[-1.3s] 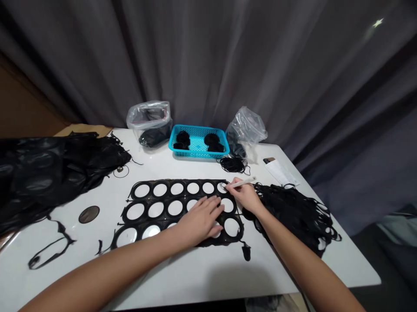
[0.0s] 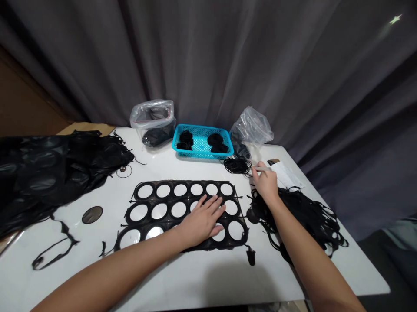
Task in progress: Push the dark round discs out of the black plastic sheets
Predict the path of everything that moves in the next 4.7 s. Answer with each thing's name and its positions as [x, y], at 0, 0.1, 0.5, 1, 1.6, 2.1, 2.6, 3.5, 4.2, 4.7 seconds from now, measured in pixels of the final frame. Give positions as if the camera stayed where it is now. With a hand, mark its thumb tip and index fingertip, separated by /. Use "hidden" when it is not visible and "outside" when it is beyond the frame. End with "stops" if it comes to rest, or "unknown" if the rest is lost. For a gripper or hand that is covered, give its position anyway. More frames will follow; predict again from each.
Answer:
white pen-shaped tool: [262, 169] [254, 169] [228, 188] [219, 204] [268, 166] [242, 194] [248, 201] [224, 228] [241, 231] [237, 245]
bunch of thin black rings: hidden hidden hidden hidden hidden [223, 203] [227, 207] [214, 213] [219, 235] [219, 236]
left hand: [223, 228]/[227, 207] [221, 227]/[225, 206] [211, 224]/[212, 206] [211, 223]/[213, 205] [208, 224]/[212, 207] [215, 202]/[223, 185] [207, 239]/[214, 224] [207, 244]/[215, 225] [207, 268]/[216, 247] [206, 267]/[218, 248]
right hand: [252, 168]/[251, 171] [243, 169]/[246, 174] [213, 193]/[215, 196] [216, 197]/[211, 197] [250, 166]/[255, 171] [227, 201]/[234, 200] [230, 205]/[234, 208] [215, 221]/[212, 224] [220, 236]/[224, 240] [221, 246]/[223, 255]

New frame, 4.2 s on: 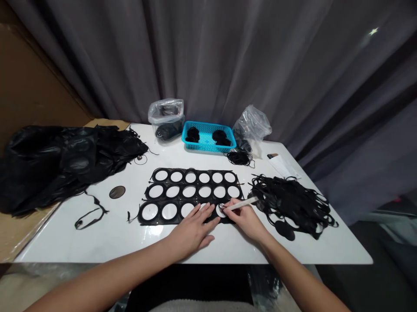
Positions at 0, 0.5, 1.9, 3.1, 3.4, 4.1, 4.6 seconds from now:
white pen-shaped tool: [241, 205] [238, 216] [218, 229] [242, 179] [233, 186] [220, 190] [220, 192]
bunch of thin black rings: [223, 208] [222, 210] [205, 214] [227, 179] [213, 197] [205, 193] [204, 193]
left hand: [212, 235]/[220, 219] [211, 235]/[221, 220] [195, 241]/[204, 224] [194, 243]/[204, 227] [203, 201]/[207, 188] [198, 219]/[203, 203] [197, 220]/[204, 204]
right hand: [223, 208]/[227, 212] [225, 217]/[226, 224] [208, 225]/[208, 230] [228, 178]/[235, 185] [216, 192]/[221, 193] [205, 195]/[211, 200] [205, 196]/[209, 201]

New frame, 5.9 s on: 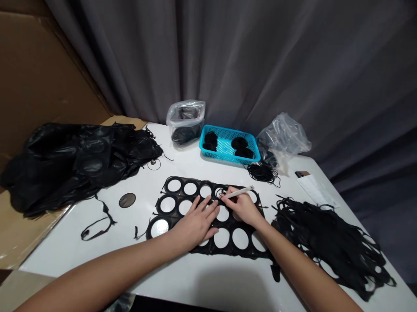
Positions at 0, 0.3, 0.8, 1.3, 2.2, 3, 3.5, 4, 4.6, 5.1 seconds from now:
white pen-shaped tool: [237, 192] [236, 204] [239, 199] [230, 208] [232, 200] [230, 212] [257, 179] [246, 205] [224, 190] [219, 199]
bunch of thin black rings: [222, 192] [221, 193] [221, 193] [220, 193] [220, 192] [219, 194] [231, 187] [224, 213] [208, 192] [205, 194]
left hand: [219, 229]/[221, 210] [218, 229]/[221, 209] [219, 229]/[221, 210] [218, 229]/[221, 210] [217, 227]/[221, 210] [217, 227]/[222, 210] [217, 212]/[223, 196] [222, 215]/[229, 192] [198, 215]/[204, 203] [197, 216]/[204, 202]
right hand: [222, 196]/[228, 202] [222, 200]/[226, 205] [222, 199]/[226, 203] [225, 197]/[222, 199] [224, 196]/[225, 200] [221, 205]/[217, 205] [235, 183]/[244, 185] [229, 212]/[235, 211] [208, 194]/[214, 197] [204, 200]/[207, 205]

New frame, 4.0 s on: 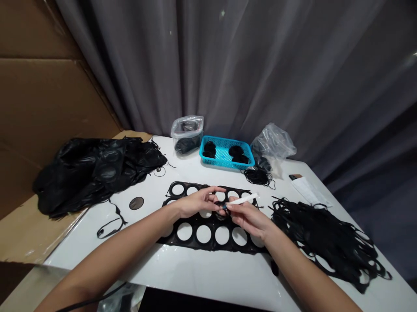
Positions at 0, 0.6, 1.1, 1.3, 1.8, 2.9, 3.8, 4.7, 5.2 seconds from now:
white pen-shaped tool: [242, 201] [223, 190] [219, 199] [217, 202] [210, 181] [199, 208] [208, 192] [187, 189] [183, 196]
bunch of thin black rings: [223, 209] [209, 193] [206, 196] [207, 191] [201, 186] [190, 195] [191, 206] [174, 195] [171, 193]
left hand: [221, 209]/[227, 192] [201, 215]/[206, 204] [200, 216]/[206, 203] [199, 217]/[205, 203] [190, 219]/[191, 200] [189, 220]/[190, 203] [192, 206]/[198, 185] [175, 218]/[175, 203] [175, 218]/[177, 203]
right hand: [227, 207]/[233, 207] [209, 195]/[214, 198] [206, 201]/[209, 205] [214, 192]/[212, 195] [198, 187]/[204, 188] [190, 203]/[190, 208] [192, 201]/[200, 200] [175, 198]/[178, 200] [180, 191]/[180, 196]

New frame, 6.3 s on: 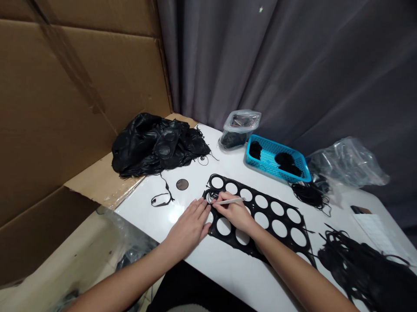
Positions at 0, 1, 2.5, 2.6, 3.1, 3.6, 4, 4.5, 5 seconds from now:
white pen-shaped tool: [229, 201] [248, 209] [253, 237] [252, 238] [246, 227] [229, 218] [226, 227] [227, 229] [237, 199]
bunch of thin black rings: [212, 198] [229, 205] [228, 228] [227, 228] [228, 217] [211, 220] [208, 221] [208, 220] [218, 195]
left hand: [210, 223]/[213, 207] [224, 230]/[227, 215] [221, 256]/[224, 238] [222, 257]/[225, 237] [220, 256]/[226, 240] [212, 259]/[217, 240] [211, 259]/[217, 239] stops
right hand: [215, 203]/[219, 208] [231, 209]/[238, 216] [234, 235]/[239, 243] [232, 235]/[237, 243] [240, 217]/[235, 218] [214, 225]/[220, 230] [212, 228]/[216, 235] [210, 228]/[215, 234] [228, 196]/[227, 201]

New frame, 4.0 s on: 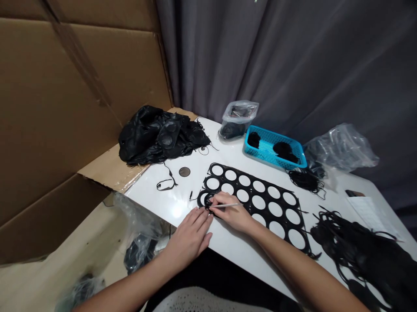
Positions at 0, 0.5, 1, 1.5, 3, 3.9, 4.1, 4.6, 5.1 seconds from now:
white pen-shaped tool: [224, 205] [224, 207] [234, 182] [287, 180] [301, 182] [318, 162] [315, 166] [299, 196] [328, 163]
bunch of thin black rings: [208, 201] [208, 201] [217, 179] [261, 181] [278, 186] [281, 166] [279, 168] [278, 168] [282, 166]
left hand: [211, 233]/[216, 216] [209, 232]/[215, 217] [208, 231]/[214, 218] [226, 214]/[231, 206] [242, 185]/[243, 188] [282, 163]/[291, 155] [283, 170]/[287, 159] [295, 162]/[298, 144] [293, 180]/[293, 175]
right hand: [211, 207]/[215, 212] [210, 207]/[214, 212] [226, 180]/[225, 184] [265, 178]/[271, 181] [286, 182]/[287, 186] [304, 165]/[298, 167] [303, 174]/[296, 177] [274, 210]/[278, 210] [318, 161]/[315, 168]

